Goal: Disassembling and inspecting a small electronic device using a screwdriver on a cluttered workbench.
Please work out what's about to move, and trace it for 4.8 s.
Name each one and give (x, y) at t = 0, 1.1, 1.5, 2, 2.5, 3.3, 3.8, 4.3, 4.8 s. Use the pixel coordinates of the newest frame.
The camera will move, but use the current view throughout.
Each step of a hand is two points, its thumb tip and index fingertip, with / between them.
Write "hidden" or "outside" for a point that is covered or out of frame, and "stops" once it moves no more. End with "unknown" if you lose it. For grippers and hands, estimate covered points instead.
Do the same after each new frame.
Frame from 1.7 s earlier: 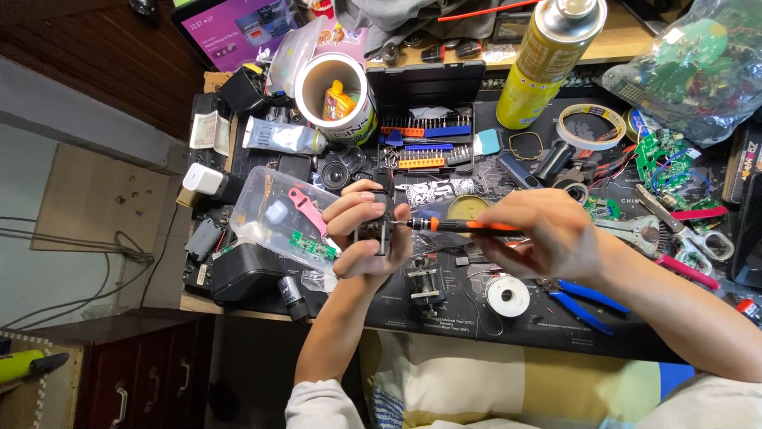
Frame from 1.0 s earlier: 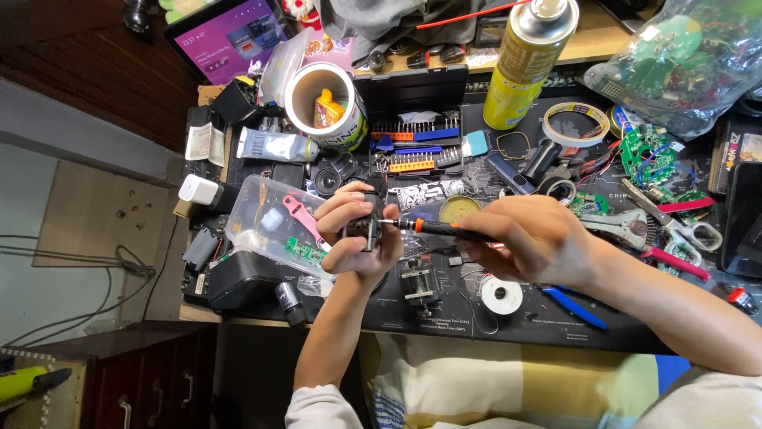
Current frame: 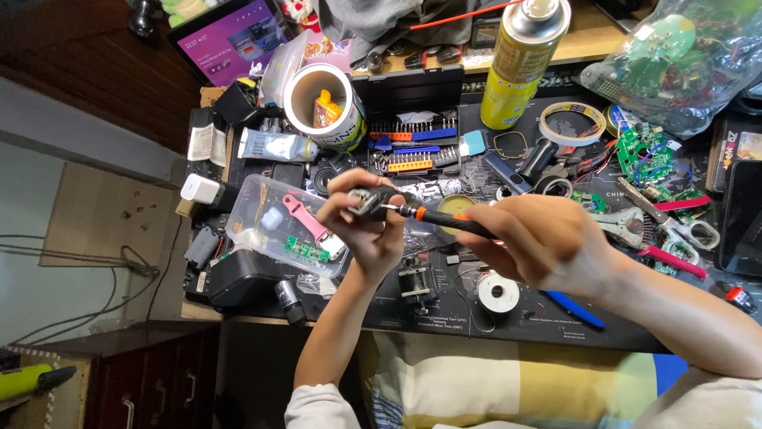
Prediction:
black hair clipper: (371, 205) (378, 230) (375, 231) (372, 211) (370, 209) (394, 178) (399, 181) (401, 182) (403, 191)
black and orange screwdriver: (452, 222) (484, 188) (513, 213) (471, 219) (442, 223) (458, 202) (461, 205) stops
left hand: (397, 196)/(357, 202) (361, 196)/(398, 176) (355, 185)/(387, 184) (329, 177)/(370, 160) (322, 187)/(346, 160) (387, 194)/(376, 145) (396, 197)/(407, 158) (399, 195)/(407, 160) (381, 193)/(412, 149)
right hand: (473, 233)/(463, 210) (491, 202)/(504, 184) (502, 224)/(524, 199) (507, 203)/(475, 179) (411, 265)/(418, 238) (435, 229)/(432, 221) (425, 241)/(438, 214) (434, 236)/(444, 222) (429, 245)/(450, 228)

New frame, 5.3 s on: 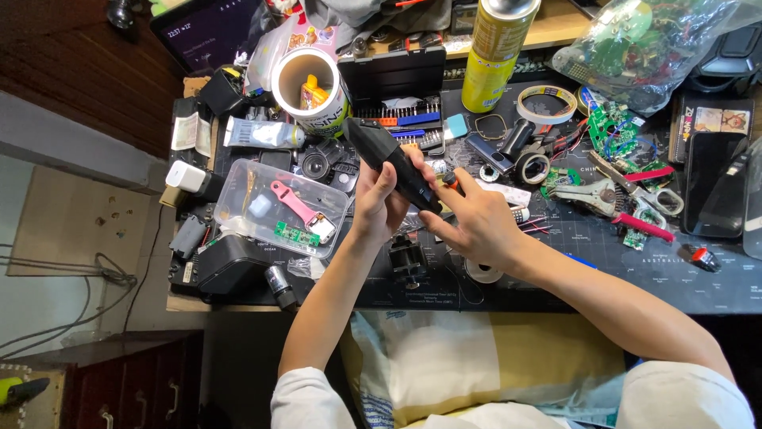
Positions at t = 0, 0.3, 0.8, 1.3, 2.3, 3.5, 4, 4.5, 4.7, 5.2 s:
black hair clipper: (394, 163) (395, 150) (396, 150) (392, 143) (377, 135) (353, 122) (333, 132) (329, 135) (335, 136) (336, 136)
black and orange screwdriver: (451, 181) (448, 183) (443, 189) hidden hidden (591, 247) stops
small clear plastic bag: (409, 211) (409, 211) (409, 211) (409, 211) (409, 211) (409, 211) (409, 211) (457, 225) (504, 219) (514, 214)
left hand: (390, 164)/(395, 134) (389, 163)/(394, 136) (403, 168)/(385, 126) (406, 178)/(378, 124) (367, 153)/(370, 116) (355, 147)/(362, 111) (329, 148)/(345, 116) (320, 151)/(337, 125) (324, 153)/(343, 121) (326, 152)/(347, 122)
right hand: (419, 214)/(434, 200) (427, 207)/(439, 209) (431, 205)/(431, 219) (434, 205)/(432, 217) (571, 222)/(561, 188) (463, 232)/(458, 225) (428, 209)/(438, 187) (481, 219)/(482, 220) (537, 207)/(537, 209) (538, 208)/(552, 171)

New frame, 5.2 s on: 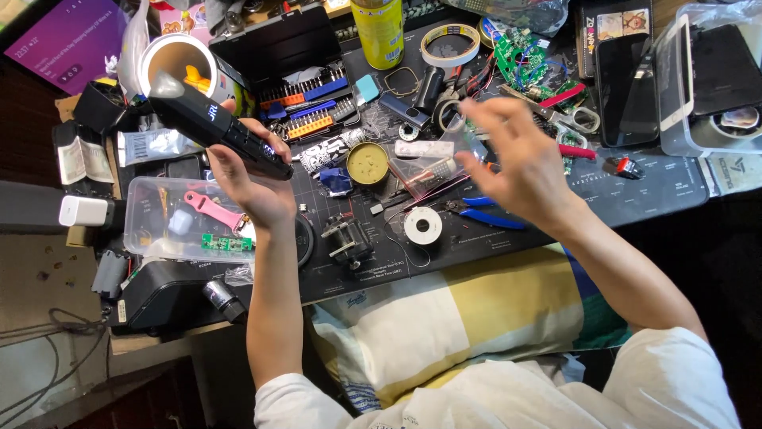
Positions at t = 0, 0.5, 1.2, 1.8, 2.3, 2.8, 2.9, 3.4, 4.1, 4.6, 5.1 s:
black hair clipper: (220, 126) (235, 119) (264, 109) (267, 96) (256, 109) (239, 127) (239, 124) (240, 129) (222, 118) (209, 116) (264, 114)
small clear plastic bag: (433, 166) (395, 170) hidden hidden hidden (211, 211) stops
left hand: (211, 147)/(231, 108) (239, 134)/(254, 121) (266, 125)/(288, 117) (275, 124)/(281, 118) (256, 134)/(264, 117) (243, 145)/(248, 111) (240, 147)/(246, 112) (243, 144)/(245, 115) (234, 140)/(217, 106) (222, 138)/(226, 108) (298, 144)/(267, 115)
right hand: (458, 154)/(460, 112) (375, 172)/(384, 167) (156, 227)/(137, 218) (233, 182)/(224, 186) (664, 12)/(644, 16) (760, 92)/(737, 93) (755, 99)/(734, 98) outside (756, 1)/(720, 24) (494, 22)/(483, 26) (403, 49)/(403, 50)

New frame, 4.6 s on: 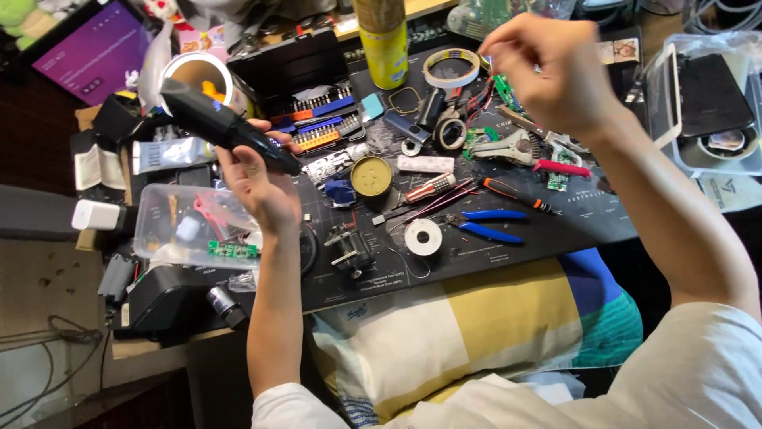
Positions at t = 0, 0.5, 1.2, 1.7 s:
black hair clipper: (227, 127) (280, 126) (277, 131) (268, 123)
flat dark blue device: (407, 127) (407, 127) (408, 124) (424, 114)
left hand: (239, 148)/(244, 121) (310, 155)/(282, 128) (315, 153)/(264, 130) (303, 147)/(270, 126)
right hand: (495, 49)/(485, 52) (410, 71)/(410, 72) (416, 134)/(424, 121) (433, 77)/(434, 88)

